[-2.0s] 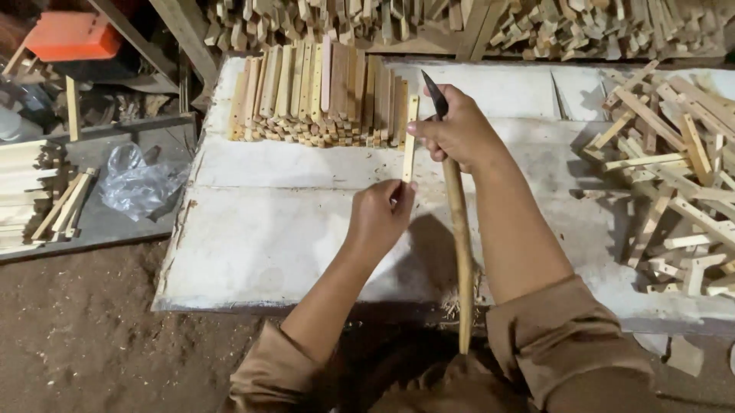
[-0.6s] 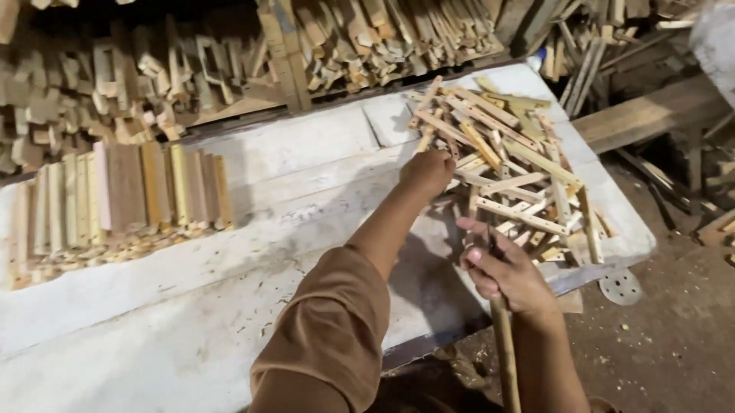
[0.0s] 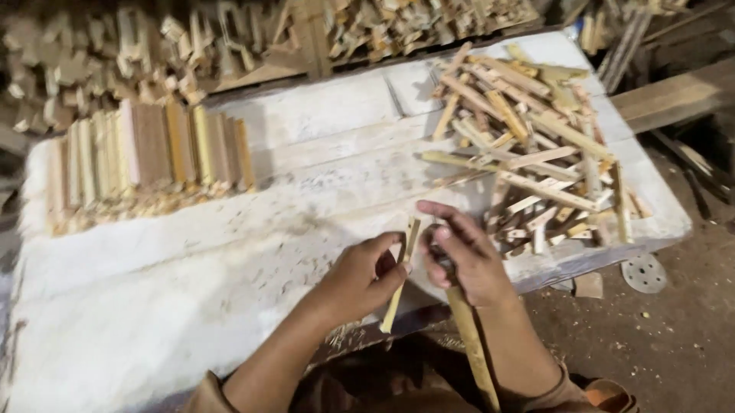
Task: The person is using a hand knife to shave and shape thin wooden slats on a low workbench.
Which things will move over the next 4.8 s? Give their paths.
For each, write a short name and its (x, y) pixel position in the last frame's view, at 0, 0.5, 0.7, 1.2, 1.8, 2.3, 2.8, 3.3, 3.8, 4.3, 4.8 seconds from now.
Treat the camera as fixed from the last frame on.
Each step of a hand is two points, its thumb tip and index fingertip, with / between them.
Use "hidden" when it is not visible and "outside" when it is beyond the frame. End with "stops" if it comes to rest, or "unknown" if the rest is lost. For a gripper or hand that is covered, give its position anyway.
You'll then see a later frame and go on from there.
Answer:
knife with long wooden handle: (462, 310) (367, 385) (360, 395) (380, 369) (356, 397) (368, 383) (382, 371) (354, 406) (374, 378) (357, 398) (366, 391)
pale yellow drilled wooden slat: (400, 276) (291, 319) (293, 322) (291, 337) (288, 333) (288, 333) (280, 352) (280, 354) (292, 371) (280, 349) (291, 338)
left hand: (401, 271)/(405, 241) (301, 344)/(279, 309) (295, 346)/(276, 313) (295, 346)/(290, 326) (291, 341)/(291, 339) (289, 333)/(290, 341) (266, 362)/(292, 353) (281, 360)/(282, 363) (290, 378)/(307, 373) (276, 355)/(281, 348) (279, 338)/(306, 353)
right hand: (442, 228)/(422, 205) (322, 340)/(302, 300) (310, 346)/(291, 309) (336, 311)/(314, 287) (308, 352)/(291, 326) (325, 331)/(301, 312) (348, 308)/(327, 279) (310, 366)/(290, 338) (324, 323)/(307, 302) (309, 353)/(288, 323) (320, 338)/(302, 321)

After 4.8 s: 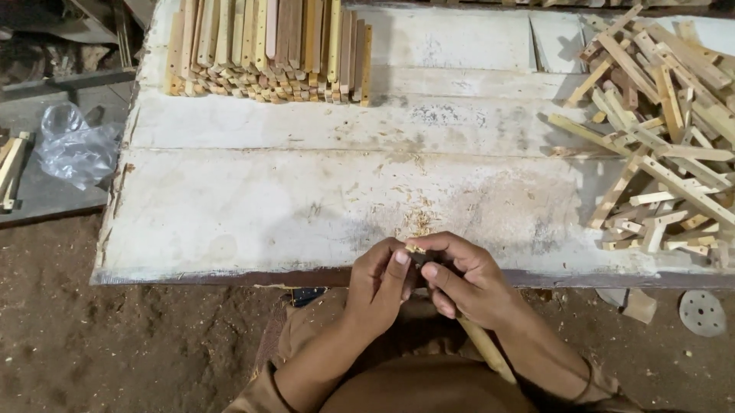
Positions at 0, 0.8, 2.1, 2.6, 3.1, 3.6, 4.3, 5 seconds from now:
knife with long wooden handle: (466, 322) (489, 311) (479, 318) (471, 324) (478, 320) (467, 330) (485, 319) (468, 331)
pale yellow drilled wooden slat: (411, 251) (386, 264) (418, 248) (417, 250) (405, 250) (412, 257) (405, 260) (411, 260)
left hand: (402, 247)/(419, 270) (372, 247)/(408, 252) (418, 258)/(415, 244) (410, 258)/(411, 250) (401, 252)/(409, 256) (411, 261)/(405, 266) (399, 260)/(418, 256) (412, 267)/(413, 264)
right hand: (430, 262)/(414, 241) (462, 235)/(444, 216) (449, 254)/(433, 231) (437, 266)/(422, 241) (451, 253)/(428, 228) (430, 272)/(411, 245) (458, 258)/(436, 227) (429, 281)/(413, 256)

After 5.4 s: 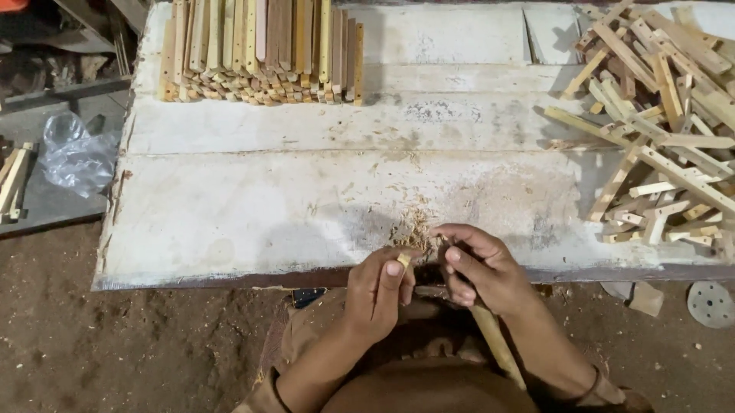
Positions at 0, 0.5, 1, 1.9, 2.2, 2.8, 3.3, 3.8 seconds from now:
knife with long wooden handle: (481, 314) (463, 329) (475, 313) (430, 179) (388, 123) (505, 156) (626, 293) (560, 285)
pale yellow drilled wooden slat: (403, 262) (402, 260) (402, 287) (356, 107) (322, 39) (331, 36) stops
greenish-yellow drilled wooden slat: (583, 126) (583, 126) (583, 126) (583, 126) (583, 126) (583, 126) (557, 173) (530, 222)
left hand: (398, 264)/(419, 249) (403, 266)/(404, 270) (407, 294)/(415, 300) (355, 166)/(338, 146) (328, 92)/(313, 92) (425, 130)/(417, 122) (576, 145)/(589, 124) (484, 255)/(497, 222)
right hand: (451, 254)/(434, 229) (419, 278)/(401, 250) (432, 249)/(416, 226) (367, 89)/(379, 78) (336, 29)/(349, 21) (459, 42)/(461, 49) (648, 207)/(612, 198) (524, 207)/(509, 187)

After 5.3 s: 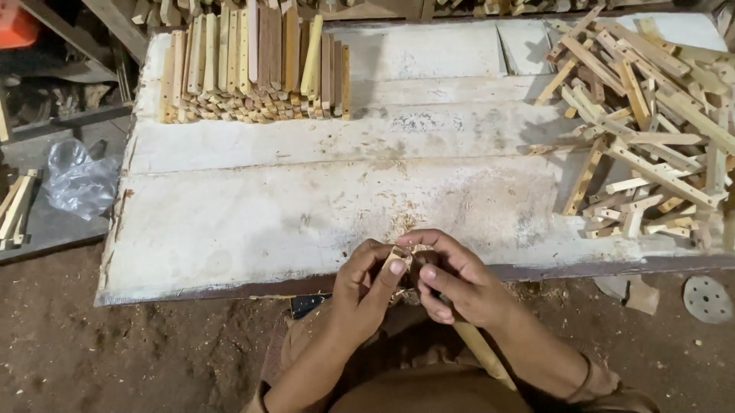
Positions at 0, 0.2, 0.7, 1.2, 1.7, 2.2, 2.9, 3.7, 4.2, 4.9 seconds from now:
knife with long wooden handle: (463, 327) (457, 330) (456, 322) (451, 327) (454, 319) (448, 328) (455, 321) (485, 306) (461, 310) (457, 333)
greenish-yellow drilled wooden slat: (397, 258) (393, 258) (387, 255) (383, 257) (382, 260) (376, 254) (371, 279) (395, 256) (402, 311) (399, 253)
left hand: (401, 264)/(406, 256) (397, 267)/(392, 263) (396, 260)/(387, 261) (386, 258)/(393, 271) (388, 259)/(397, 269) (377, 258)/(384, 263) (385, 276)/(386, 282) (371, 261)/(362, 245) (429, 281)/(429, 290) (394, 275)/(396, 253)
right hand: (424, 271)/(400, 241) (415, 276)/(394, 245) (418, 262)/(398, 248) (410, 272)/(391, 246) (414, 260)/(396, 246) (410, 271)/(394, 243) (412, 254)/(393, 238) (453, 248)/(443, 224) (410, 258)/(405, 234) (419, 276)/(407, 247)

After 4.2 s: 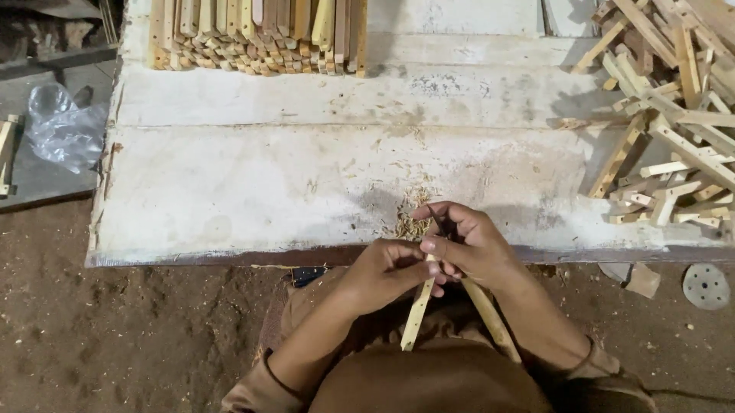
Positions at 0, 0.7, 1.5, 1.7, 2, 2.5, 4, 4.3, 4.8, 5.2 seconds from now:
knife with long wooden handle: (477, 296) (473, 321) (485, 302) (468, 315) (464, 319) (477, 305) (461, 317) (474, 309) (462, 281) (429, 166)
greenish-yellow drilled wooden slat: (420, 301) (418, 238) (407, 249) (400, 236) (401, 240) (400, 258) (401, 241) (415, 266) (394, 277) (362, 94)
left hand: (447, 266)/(445, 276) (408, 258)/(412, 236) (411, 258)/(413, 246) (395, 241)/(401, 240) (400, 246)/(400, 252) (401, 255)/(401, 261) (382, 237)/(396, 245) (409, 260)/(416, 271) (394, 245)/(390, 237) (338, 149)/(330, 137)
right hand: (425, 240)/(420, 214) (435, 260)/(423, 228) (450, 238)/(435, 210) (431, 254)/(412, 224) (424, 256)/(405, 230) (438, 233)/(423, 216) (421, 257)/(404, 231) (435, 236)/(419, 219) (406, 232)/(401, 190) (361, 51)/(363, 11)

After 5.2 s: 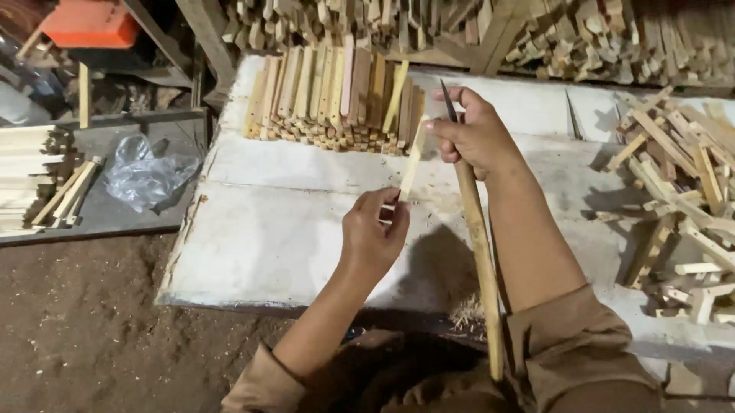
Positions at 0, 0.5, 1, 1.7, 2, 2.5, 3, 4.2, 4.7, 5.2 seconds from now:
knife with long wooden handle: (478, 229) (439, 171) (591, 263) (671, 397) (622, 385) (562, 384) (552, 375) (545, 369) (533, 376) (528, 371)
greenish-yellow drilled wooden slat: (413, 159) (400, 92) (410, 105) stops
whitish wooden slat: hidden hidden hidden (615, 192) (539, 201) (499, 281) (504, 287) (489, 306) (483, 289) (482, 292)
left hand: (403, 206)/(396, 194) (394, 128)/(387, 121) (487, 191)/(480, 198) (587, 193)/(584, 185) (552, 203)/(544, 187) (493, 298)/(497, 275) (497, 300)/(497, 283) (493, 304)/(495, 310) (479, 286)/(489, 298) (483, 292)/(493, 302)
right hand: (431, 128)/(435, 99) (403, 79)/(415, 66) (556, 167)/(558, 131) (668, 319)/(646, 285) (633, 301)/(595, 281) (527, 318)/(517, 276) (518, 309)/(506, 282) (514, 287)/(502, 266) (501, 310)/(481, 278) (495, 300)/(479, 282)

